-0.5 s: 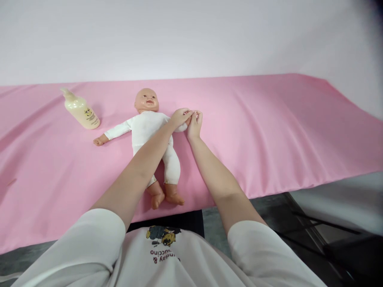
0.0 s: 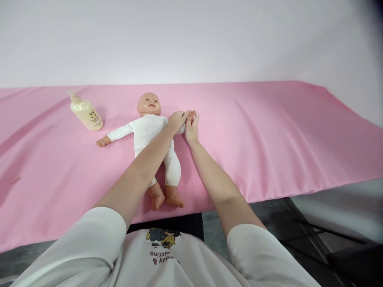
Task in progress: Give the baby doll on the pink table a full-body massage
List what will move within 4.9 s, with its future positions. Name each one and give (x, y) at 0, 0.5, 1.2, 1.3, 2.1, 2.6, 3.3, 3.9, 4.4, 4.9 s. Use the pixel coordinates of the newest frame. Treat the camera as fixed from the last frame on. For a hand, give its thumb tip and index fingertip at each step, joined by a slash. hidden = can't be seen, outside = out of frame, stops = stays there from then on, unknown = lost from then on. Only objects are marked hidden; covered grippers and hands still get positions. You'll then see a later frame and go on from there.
left hand: (188, 110)/(185, 120) (177, 115)/(176, 120) (136, 143)/(133, 138) (138, 144)/(130, 134) (131, 137)/(131, 125) (132, 139)/(133, 136) (129, 137)/(129, 137) (131, 141)/(138, 136) (135, 140)/(133, 125) (128, 134)/(127, 128)
right hand: (188, 116)/(192, 110) (192, 119)/(201, 113) (175, 120)/(183, 108) (151, 122)/(152, 109) (123, 137)/(123, 130) (123, 142)/(125, 138) (130, 136)/(128, 135) (132, 141)/(126, 133) (134, 141)/(126, 134) (132, 135)/(127, 129)

